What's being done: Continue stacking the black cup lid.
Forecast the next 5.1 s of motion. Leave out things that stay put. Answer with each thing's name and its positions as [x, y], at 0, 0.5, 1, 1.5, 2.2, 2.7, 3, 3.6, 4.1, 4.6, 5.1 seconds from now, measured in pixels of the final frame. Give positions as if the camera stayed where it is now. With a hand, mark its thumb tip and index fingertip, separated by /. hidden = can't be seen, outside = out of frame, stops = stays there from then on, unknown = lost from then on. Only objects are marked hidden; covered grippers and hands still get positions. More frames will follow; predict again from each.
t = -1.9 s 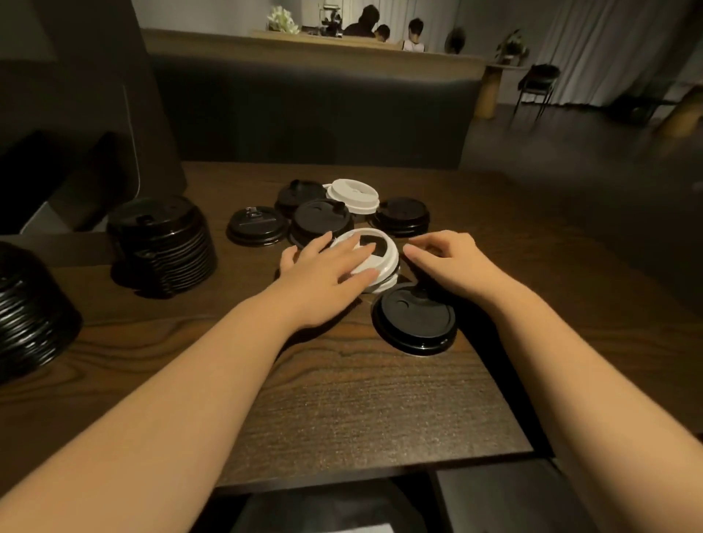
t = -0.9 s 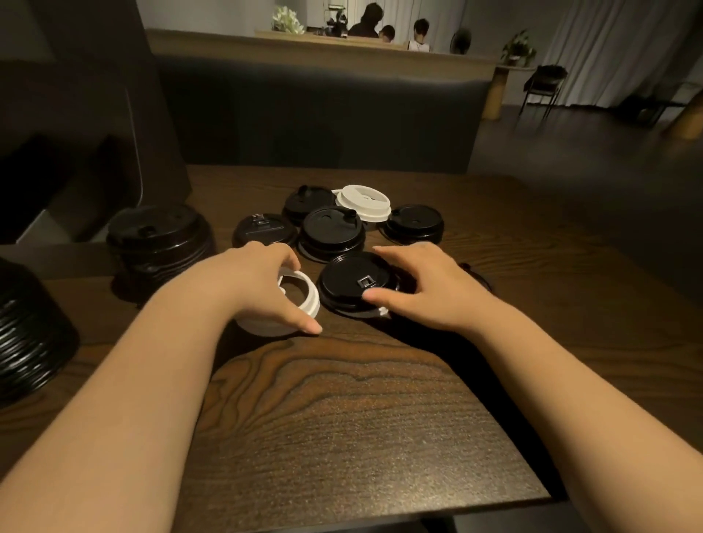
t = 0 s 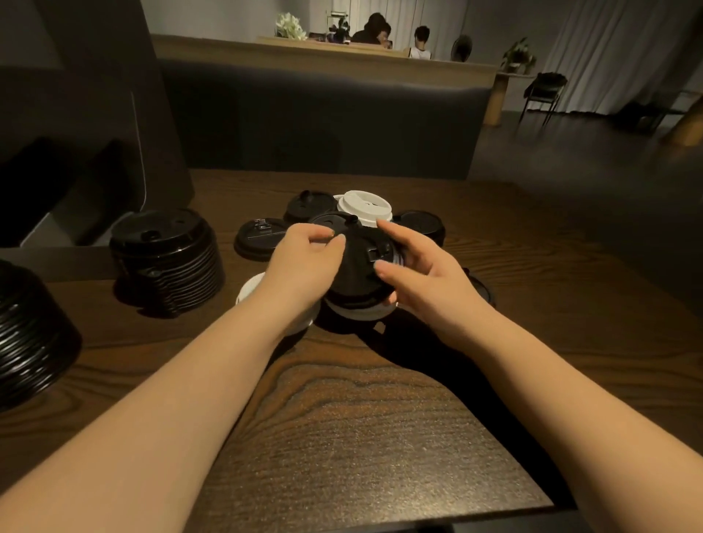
black flip-tab cup lid: [360, 266] [359, 266] [349, 245] [369, 258] [386, 255] [383, 246] [388, 243] [392, 241] [386, 250] [392, 249] [330, 212]
black flip-tab cup lid: [263, 238] [263, 238] [263, 238] [268, 234] [297, 246] [304, 253] [317, 223] [375, 243] hidden hidden hidden
left hand: [344, 234]/[342, 229] [350, 251]/[356, 249] [338, 231]/[347, 228] [306, 240]/[277, 229] [313, 257]/[285, 247] [330, 260]/[289, 234] [337, 239]/[297, 186] [424, 283]/[379, 192] [357, 226]/[372, 222] [390, 251]/[390, 223] [326, 215]/[327, 198]
right hand: [376, 268]/[372, 221] [443, 241]/[445, 229] [419, 241]/[422, 218] [392, 251]/[396, 226] [411, 246]/[410, 223] [412, 241]/[410, 219] [414, 240]/[408, 223] [418, 237]/[413, 225] [401, 243]/[409, 223] [404, 244]/[404, 233] [461, 238]/[467, 226]

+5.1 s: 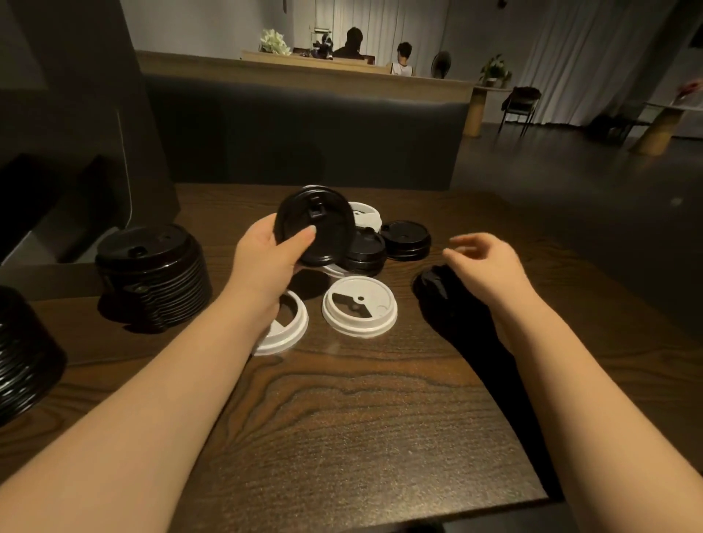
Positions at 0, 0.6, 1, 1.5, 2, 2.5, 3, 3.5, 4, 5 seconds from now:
black flip-tab cup lid: [315, 225] [288, 213] [265, 207] [262, 206] [262, 219] [273, 221] [266, 219] [288, 226] [299, 240] hidden
white cup lid: [360, 306] [360, 304] [413, 285] [401, 284] stops
black cup lid with stopper: [364, 247] [364, 247] [364, 247] [364, 247] [357, 250] [375, 229] [363, 316] [367, 322] stops
black flip-tab cup lid: hidden hidden hidden hidden hidden [341, 261] [341, 261] [342, 257] [356, 240] [341, 267]
left hand: [311, 228]/[312, 211] [284, 216]/[285, 200] [259, 209]/[256, 193] [255, 207]/[251, 196] [260, 218]/[251, 210] [268, 220]/[261, 210] [262, 218]/[253, 210] [284, 222]/[286, 216] [285, 212]/[292, 216] [342, 246]/[347, 251]
right hand: [442, 247]/[447, 236] [362, 302]/[347, 282] [410, 263]/[411, 279] [382, 239]/[396, 254] [354, 264]/[377, 254] [357, 244]/[387, 201] [354, 348]/[347, 284] [328, 259]/[369, 228] [346, 261]/[371, 208] [353, 246]/[344, 239]

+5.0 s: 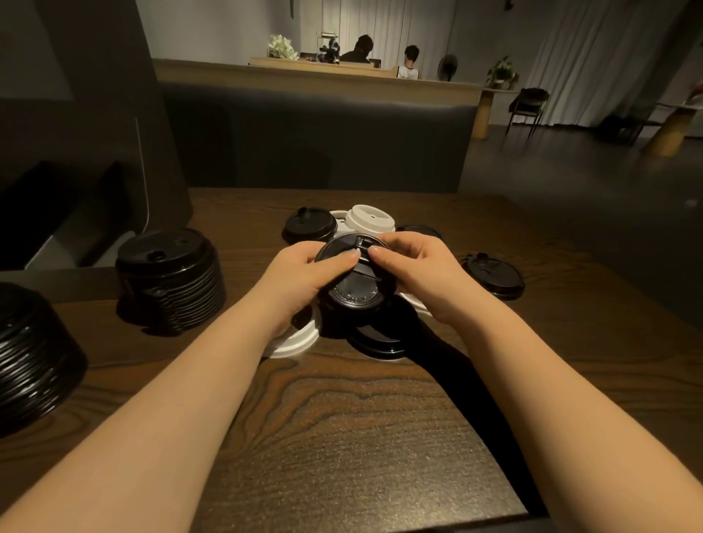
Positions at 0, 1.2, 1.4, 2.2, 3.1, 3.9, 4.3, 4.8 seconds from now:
black flip-tab cup lid: [356, 271] [350, 243] [357, 250] [346, 235] [344, 242] [343, 255] [291, 241] [122, 264]
left hand: [356, 250]/[360, 255] [335, 239]/[344, 236] [344, 250]/[346, 235] [327, 258]/[326, 208] [341, 260]/[343, 249] [332, 248]/[341, 244] [279, 226]/[283, 219] [104, 255]/[121, 260]
right hand: [366, 249]/[357, 243] [360, 247]/[359, 240] [370, 237]/[367, 224] [369, 255]/[365, 227] [356, 266]/[358, 228] [360, 259]/[360, 224] [309, 219]/[305, 227] [152, 243]/[140, 264]

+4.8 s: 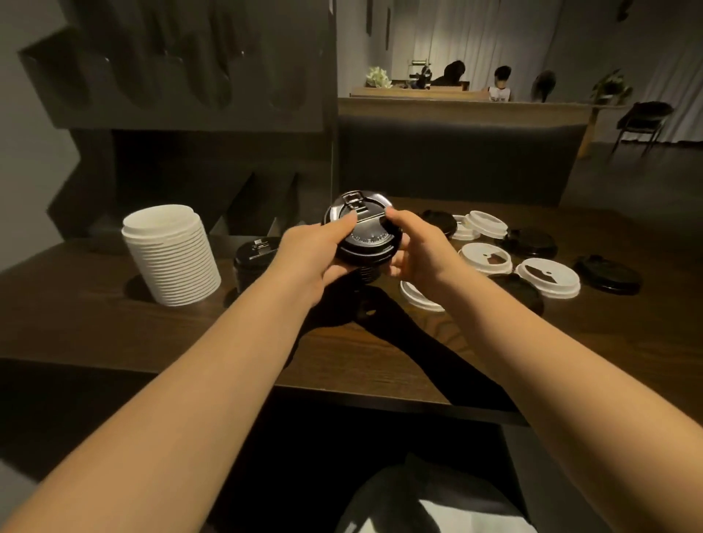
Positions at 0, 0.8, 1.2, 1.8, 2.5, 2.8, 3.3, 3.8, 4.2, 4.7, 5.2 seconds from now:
black flip-tab cup lid: [362, 225] [269, 229] [272, 236] [266, 241] [274, 243] [266, 246] stops
left hand: [356, 219]/[349, 226] [247, 223]/[236, 243] [246, 226]/[238, 244] [239, 239]/[254, 248] [247, 236]/[264, 247] [226, 221]/[251, 225] [229, 225]/[248, 223] [266, 195]/[277, 179] [393, 222]/[401, 205] [490, 239]/[469, 231] [545, 301]/[497, 273]
right hand: [379, 214]/[369, 227] [276, 219]/[284, 234] [283, 228]/[290, 242] [282, 233]/[271, 236] [293, 231]/[274, 247] [283, 225]/[286, 212] [291, 228]/[285, 219] [338, 195]/[313, 199] [447, 200]/[413, 214] [568, 212]/[535, 230] [539, 250]/[519, 272]

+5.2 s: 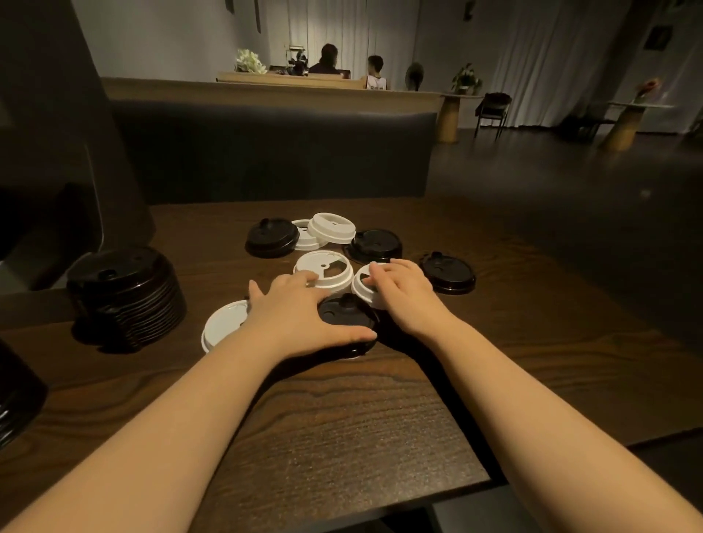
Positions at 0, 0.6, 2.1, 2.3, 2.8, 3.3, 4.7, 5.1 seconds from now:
black cup lid with stopper: [447, 273] [443, 269] [338, 281] [332, 282] [330, 281] [336, 256] [113, 237] [119, 251]
black cup lid with stopper: [346, 320] [345, 333] [308, 280] [307, 281] hidden hidden hidden hidden
left hand: [373, 332]/[338, 292] [370, 315]/[340, 301] [263, 211]/[298, 243] [276, 215]/[341, 242] [333, 282]/[329, 254] [319, 272]/[325, 257] [70, 233]/[71, 251] [72, 262]/[80, 241]
right hand: [372, 263]/[362, 287] [433, 256]/[462, 247] [315, 311]/[337, 241] [316, 318]/[333, 240] [322, 302]/[336, 241] [357, 261]/[360, 241] [141, 227]/[144, 227] [144, 236]/[150, 229]

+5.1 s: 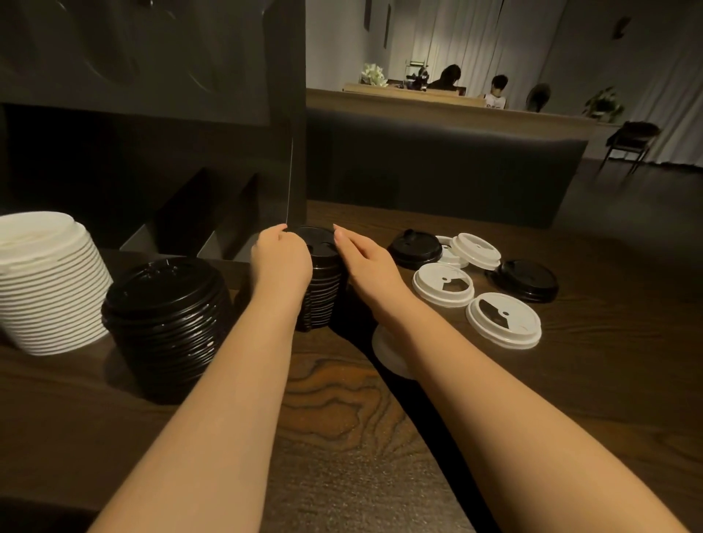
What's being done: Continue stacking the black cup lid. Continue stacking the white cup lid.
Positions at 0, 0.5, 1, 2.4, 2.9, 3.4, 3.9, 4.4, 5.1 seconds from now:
white cup lid: [398, 347] [398, 347] [398, 347] [423, 300] [428, 297] [437, 297] [414, 279] [405, 275] [406, 285]
white cup lid: [504, 320] [504, 320] [504, 320] [493, 300] [454, 303] [448, 297] [424, 279] [415, 275] [415, 283]
white cup lid: [444, 285] [444, 285] [444, 285] hidden hidden hidden [456, 287] [442, 328] [465, 283]
left hand: [272, 243]/[273, 225] [265, 231]/[257, 219] [332, 217]/[339, 220] [414, 266]/[416, 278] [407, 238]/[436, 275] [436, 295]/[435, 272] [414, 273]/[410, 261] [403, 272]/[399, 263] [398, 252]/[407, 268]
right hand: [334, 231]/[330, 225] [346, 230]/[327, 221] [401, 204]/[377, 207] [476, 279]/[475, 291] [442, 277]/[452, 273] [458, 272]/[446, 274] [449, 294]/[439, 307] [448, 309]/[456, 286] [453, 317]/[468, 249]

